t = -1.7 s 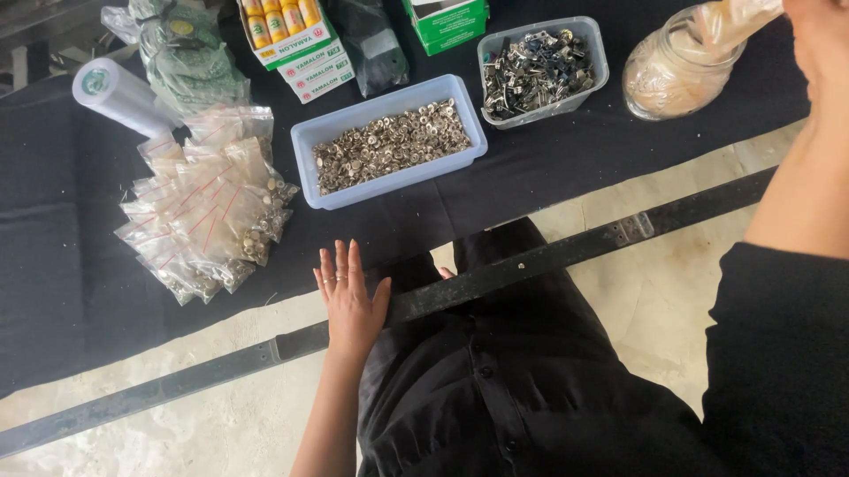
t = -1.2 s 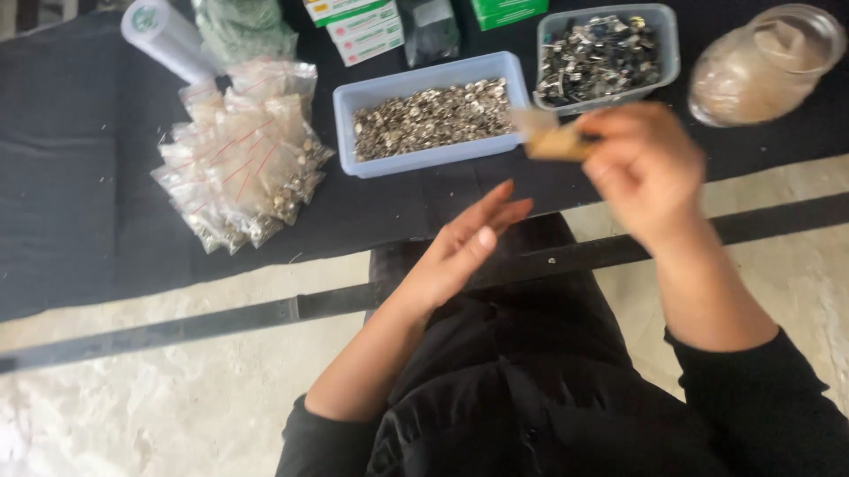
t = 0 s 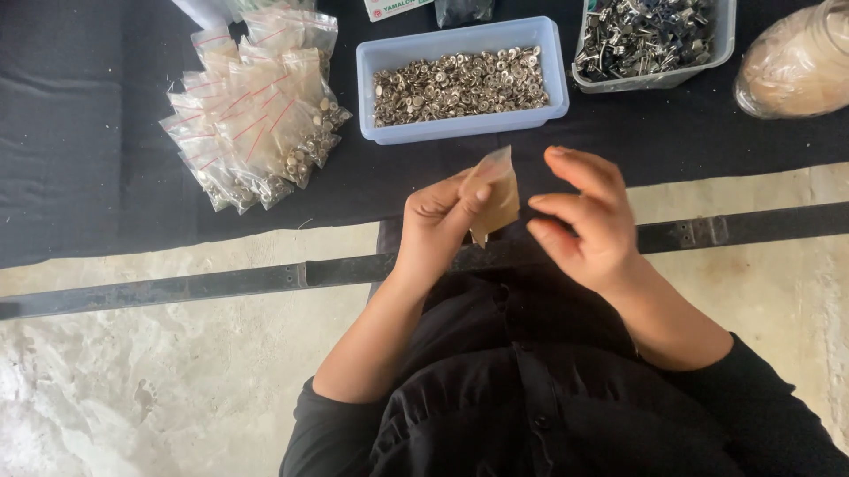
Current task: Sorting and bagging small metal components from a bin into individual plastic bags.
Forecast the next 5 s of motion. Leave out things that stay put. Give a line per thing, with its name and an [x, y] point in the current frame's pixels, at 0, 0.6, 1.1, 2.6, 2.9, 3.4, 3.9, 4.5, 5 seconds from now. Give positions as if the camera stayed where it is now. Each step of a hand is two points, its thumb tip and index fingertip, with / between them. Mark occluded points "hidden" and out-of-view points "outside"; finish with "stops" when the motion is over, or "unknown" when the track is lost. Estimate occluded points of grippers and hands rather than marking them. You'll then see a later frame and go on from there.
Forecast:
small amber-tinted zip bag: [492, 196] [496, 236] hidden [416, 199] [386, 48] [425, 51] [429, 47] [444, 60] [443, 58]
handful of small metal snaps: hidden hidden hidden hidden hidden hidden [499, 78] [503, 66] [507, 44]
left hand: [494, 188]/[500, 183] [506, 240]/[511, 221] [499, 274]/[509, 252] [408, 192]/[420, 162] [403, 58]/[384, 25] [441, 62]/[420, 28] [444, 61]/[427, 28] [460, 77]/[437, 36] [451, 75]/[440, 34]
right hand: [528, 219]/[531, 202] [513, 246]/[508, 240] [507, 284]/[513, 284] [480, 105]/[482, 96] [488, 108]/[478, 101] [485, 110]/[466, 97] [492, 88]/[485, 77] [499, 48]/[493, 42] [500, 41]/[489, 30]

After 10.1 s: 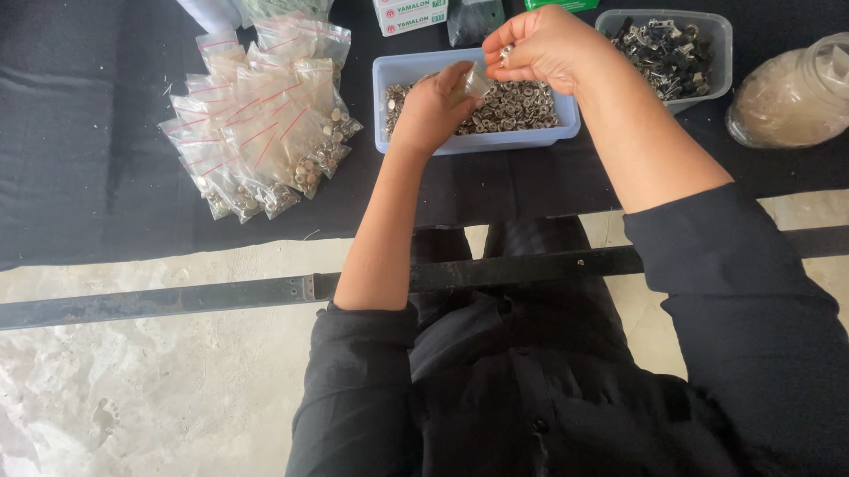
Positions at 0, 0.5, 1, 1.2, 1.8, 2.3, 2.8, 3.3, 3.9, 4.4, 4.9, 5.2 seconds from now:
small amber-tinted zip bag: [474, 83] [474, 83] [474, 82] [474, 82] [473, 82] [469, 76] [473, 92] [424, 79] [453, 99] [455, 101] [464, 101] [463, 98]
handful of small metal snaps: hidden hidden hidden hidden hidden hidden hidden hidden [516, 95] [519, 89] [493, 64] [487, 63]
left hand: [477, 101]/[470, 66] [477, 102]/[470, 66] [478, 101]/[471, 66] [478, 100]/[470, 65] [478, 99]/[471, 66] [474, 90]/[465, 57] [484, 106]/[470, 69] [406, 61]/[412, 42] [463, 106]/[453, 71] [469, 114]/[459, 77] [473, 116]/[468, 79] [474, 113]/[468, 78]
right hand: [500, 64]/[487, 49] [496, 69]/[483, 54] [493, 66]/[482, 54] [491, 63]/[480, 53] [486, 63]/[473, 49] [504, 72]/[488, 74] [489, 87]/[475, 86] [497, 136]/[479, 109] [513, 104]/[504, 96] [518, 85]/[509, 75] [490, 67]/[483, 58] [484, 74]/[473, 65]

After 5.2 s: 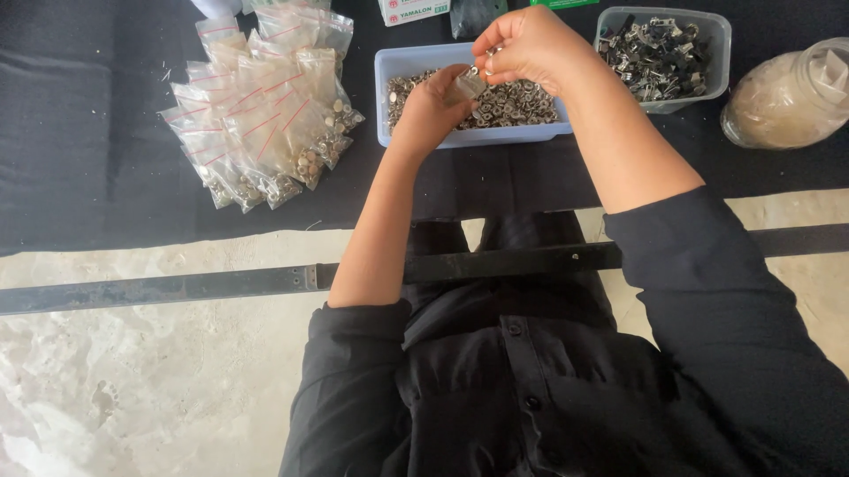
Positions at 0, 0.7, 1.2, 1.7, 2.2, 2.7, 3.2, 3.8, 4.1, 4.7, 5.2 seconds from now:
small amber-tinted zip bag: [464, 89] [466, 87] [465, 88] [467, 86] [466, 88] [450, 76] [497, 146] [514, 175] [516, 186] [467, 227] [284, 195]
handful of small metal snaps: [490, 54] [484, 63] [475, 68] [475, 68] hidden hidden hidden hidden hidden hidden hidden
left hand: [475, 104]/[470, 68] [475, 103]/[470, 69] [476, 103]/[471, 68] [475, 101]/[472, 67] [476, 101]/[470, 65] [446, 68]/[434, 31] [481, 108]/[490, 67] [543, 211]/[548, 181] [534, 214]/[544, 203] [466, 236]/[470, 229] [280, 187]/[284, 181]
right hand: [486, 66]/[475, 56] [485, 66]/[474, 56] [484, 69]/[473, 60] [483, 68]/[472, 61] [481, 62]/[464, 62] [502, 61]/[490, 49] [508, 98]/[499, 94] [531, 139]/[537, 144] [539, 152]/[541, 157] [510, 205]/[510, 196] [540, 204]/[537, 192]

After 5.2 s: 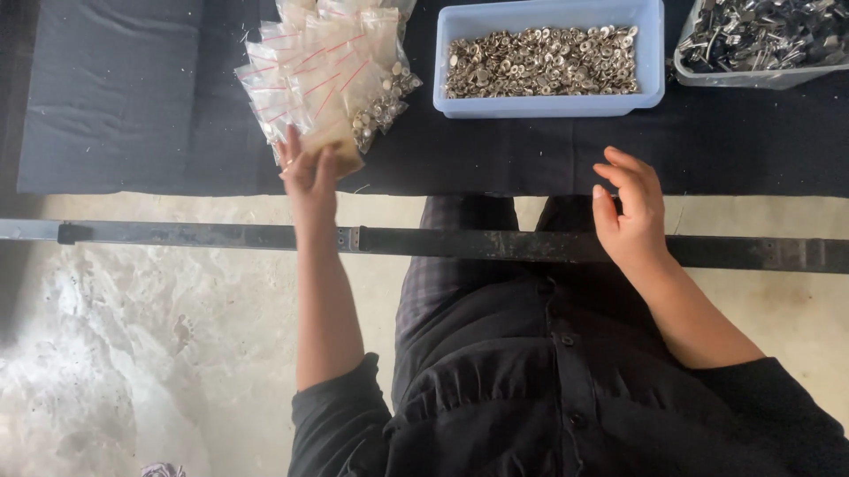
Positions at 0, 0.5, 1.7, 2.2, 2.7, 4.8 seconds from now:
small amber-tinted zip bag: [334, 152] [353, 127] [359, 120] stops
left hand: [331, 144]/[336, 139] [361, 162]/[341, 134] [404, 195]/[399, 161] [408, 195]/[403, 162] [406, 192]/[400, 160] [462, 150]/[471, 152]

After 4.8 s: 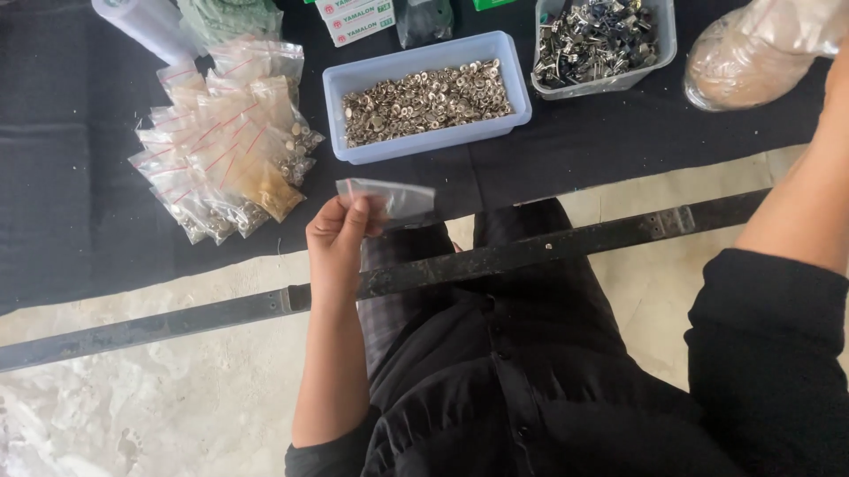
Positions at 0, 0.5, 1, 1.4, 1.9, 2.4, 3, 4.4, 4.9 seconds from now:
small clear zip bag: [387, 201] [421, 214] [450, 234] [459, 263] [456, 293] [455, 292] [452, 308] [366, 56] [391, 74]
bunch of empty plastic bags: hidden [815, 23] [801, 45] hidden hidden hidden hidden hidden hidden
left hand: [365, 201]/[376, 200] [387, 217]/[393, 201] [442, 228]/[429, 227] [467, 256]/[449, 256] [465, 320]/[486, 258] [475, 315]/[485, 260] [483, 335]/[494, 283] [389, 65]/[358, 30] [412, 85]/[385, 48]

